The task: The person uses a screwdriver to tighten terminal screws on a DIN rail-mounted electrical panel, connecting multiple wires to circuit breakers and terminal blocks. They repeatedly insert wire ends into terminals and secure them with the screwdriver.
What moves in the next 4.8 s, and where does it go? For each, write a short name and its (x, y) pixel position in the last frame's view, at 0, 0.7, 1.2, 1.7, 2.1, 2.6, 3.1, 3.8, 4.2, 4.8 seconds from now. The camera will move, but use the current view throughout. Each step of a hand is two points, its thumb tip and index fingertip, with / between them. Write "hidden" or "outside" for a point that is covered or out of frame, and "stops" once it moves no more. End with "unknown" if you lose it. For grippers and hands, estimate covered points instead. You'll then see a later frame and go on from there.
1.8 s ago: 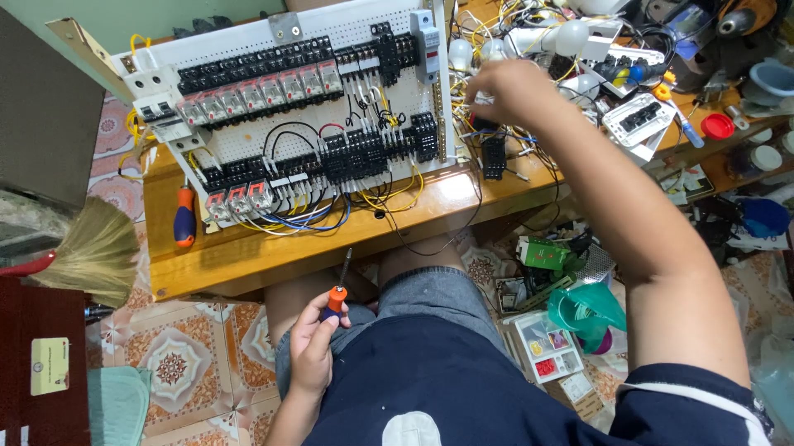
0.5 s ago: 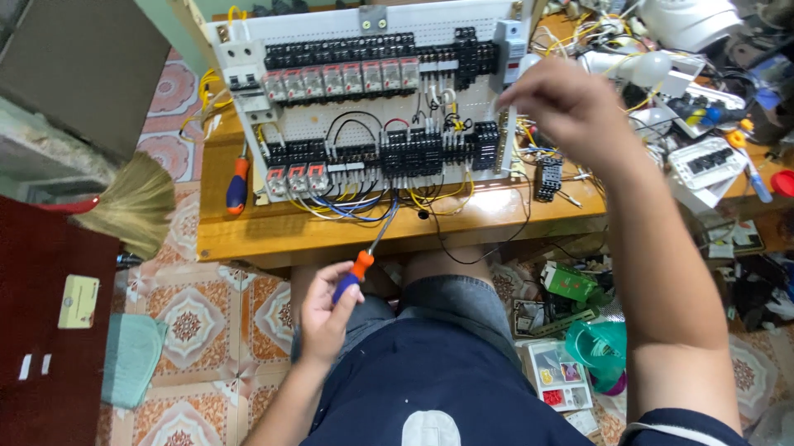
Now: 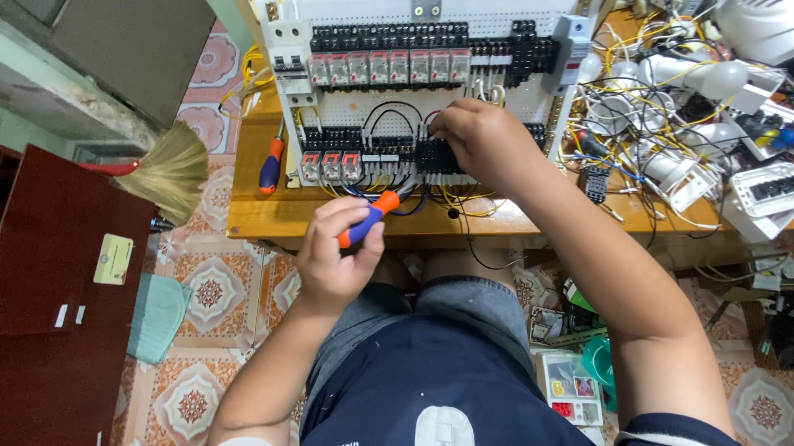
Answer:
orange and blue screwdriver: (386, 203) (425, 178) (437, 173) (426, 168) (423, 161) (425, 174) (435, 176) (429, 166) (425, 170) (431, 205)
short black jumper wire: (431, 131) (426, 124) hidden hidden hidden hidden (430, 121) (428, 118) (427, 117) (436, 112)
left hand: (381, 220)/(366, 211) (436, 210)/(435, 198) (447, 211)/(465, 187) (427, 207)/(441, 192) (424, 193)/(433, 179) (425, 210)/(437, 193) (463, 216)/(443, 191) (455, 202)/(445, 163) (446, 205)/(449, 148) (445, 218)/(441, 154)
right hand: (440, 131)/(439, 133) (446, 129)/(437, 129) (447, 123)/(445, 130) (449, 127)/(434, 128) (465, 121)/(457, 120) (456, 123)/(453, 129) (450, 121)/(445, 126) (437, 122)/(425, 116) (425, 133)/(423, 119) (436, 121)/(435, 106)

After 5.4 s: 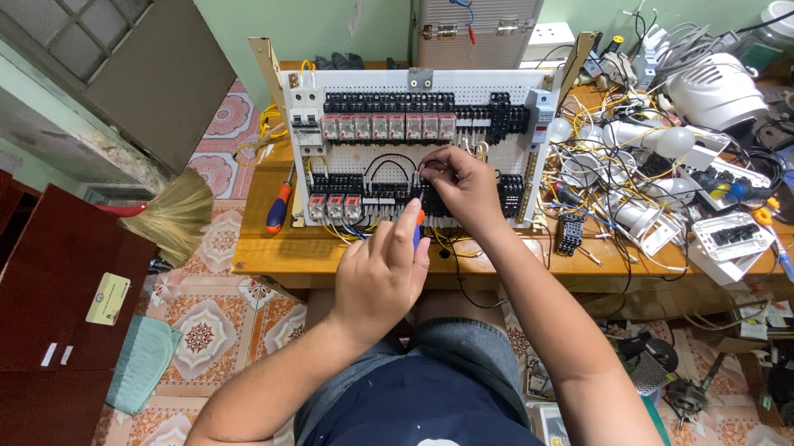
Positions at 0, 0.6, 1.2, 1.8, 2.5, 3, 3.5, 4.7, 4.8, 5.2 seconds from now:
left hand: (424, 243)/(418, 201) (424, 250)/(418, 206) (429, 258)/(437, 217) (435, 254)/(431, 211) (432, 256)/(421, 225) (435, 254)/(427, 222) (423, 259)/(450, 253) (424, 269)/(442, 256) (430, 266)/(439, 256) (420, 262)/(446, 253)

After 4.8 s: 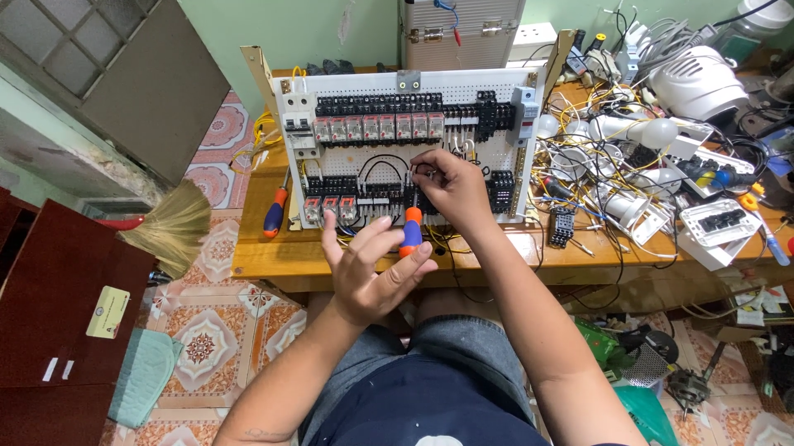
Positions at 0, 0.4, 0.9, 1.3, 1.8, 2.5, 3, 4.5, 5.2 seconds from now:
orange and blue screwdriver: (413, 216) (415, 214) (413, 215) (413, 216) (411, 217) (411, 211) (420, 213) (431, 221) (430, 216)
left hand: (424, 259)/(431, 248) (413, 255)/(437, 245) (410, 249)/(433, 248) (413, 252)/(436, 250) (414, 254)/(438, 254) (414, 248)/(434, 239) (428, 255)/(451, 237) (438, 254)/(452, 251) (432, 248)/(448, 242)
right hand: (418, 179)/(414, 164) (418, 181)/(415, 165) (419, 181)/(415, 164) (418, 182)/(414, 164) (443, 186)/(439, 179) (434, 193)/(431, 186) (436, 169)/(433, 160) stops

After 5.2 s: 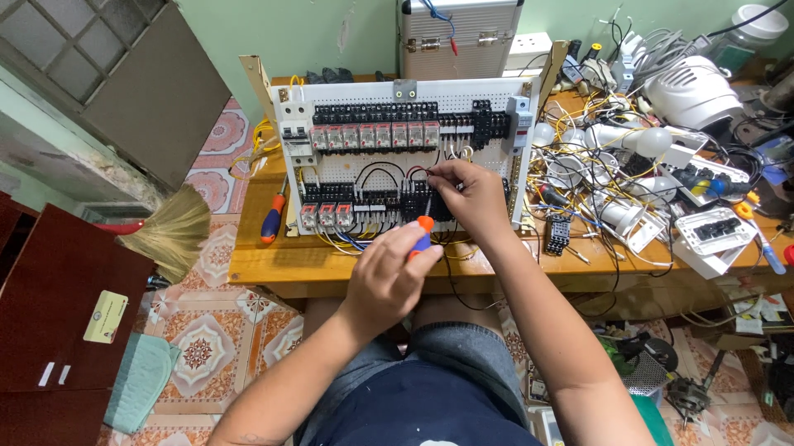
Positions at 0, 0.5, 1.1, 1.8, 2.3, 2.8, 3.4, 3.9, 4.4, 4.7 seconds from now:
orange and blue screwdriver: (424, 224) (438, 224) (431, 224) (428, 226) (429, 221) (430, 231) (429, 228) (431, 229) (427, 235) (423, 255)
left hand: (427, 256)/(442, 250) (457, 258)/(468, 240) (457, 256)/(473, 213) (454, 258)/(447, 209) (449, 251)/(451, 202) (452, 258)/(453, 214) (448, 255)/(444, 212) (451, 259)/(449, 214) (443, 264)/(436, 248) (433, 285)/(424, 271)

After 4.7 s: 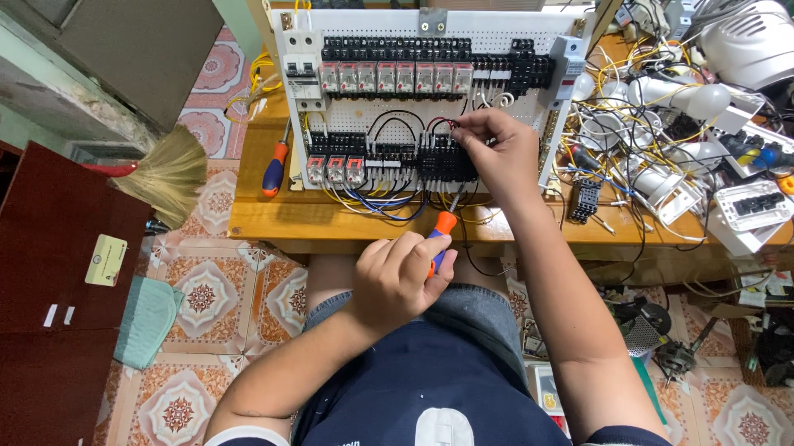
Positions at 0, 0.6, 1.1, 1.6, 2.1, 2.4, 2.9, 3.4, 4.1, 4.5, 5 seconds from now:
orange and blue screwdriver: (445, 222) (443, 222) (446, 220) (453, 227) (456, 228) (453, 229) (450, 229) (442, 234) (450, 199) (449, 191) (449, 191)
left hand: (454, 255)/(445, 239) (453, 251)/(444, 238) (455, 249)/(445, 237) (456, 255)/(448, 241) (460, 257)/(448, 243) (456, 257)/(446, 245) (454, 258)/(444, 245) (449, 252)/(424, 231) (455, 248)/(459, 230) (455, 237)/(455, 217) (455, 238)/(458, 216)

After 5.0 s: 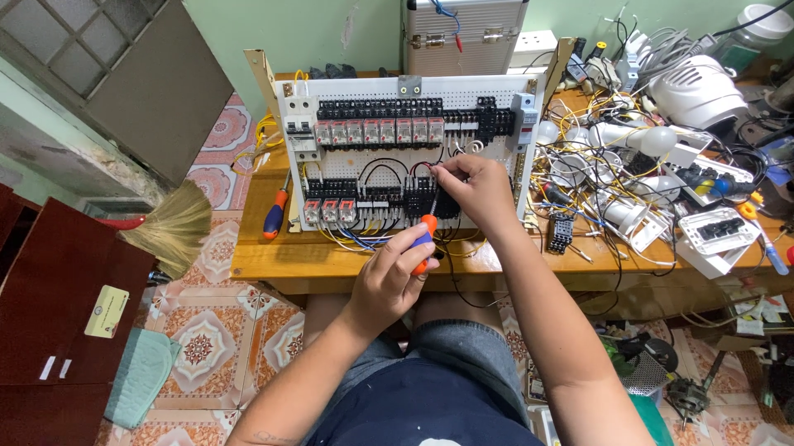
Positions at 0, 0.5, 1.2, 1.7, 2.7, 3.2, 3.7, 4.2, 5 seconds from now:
left hand: (436, 265)/(436, 245) (436, 263)/(437, 248) (435, 263)/(435, 246) (436, 268)/(435, 252) (435, 254)/(462, 239) (437, 262)/(460, 249) stops

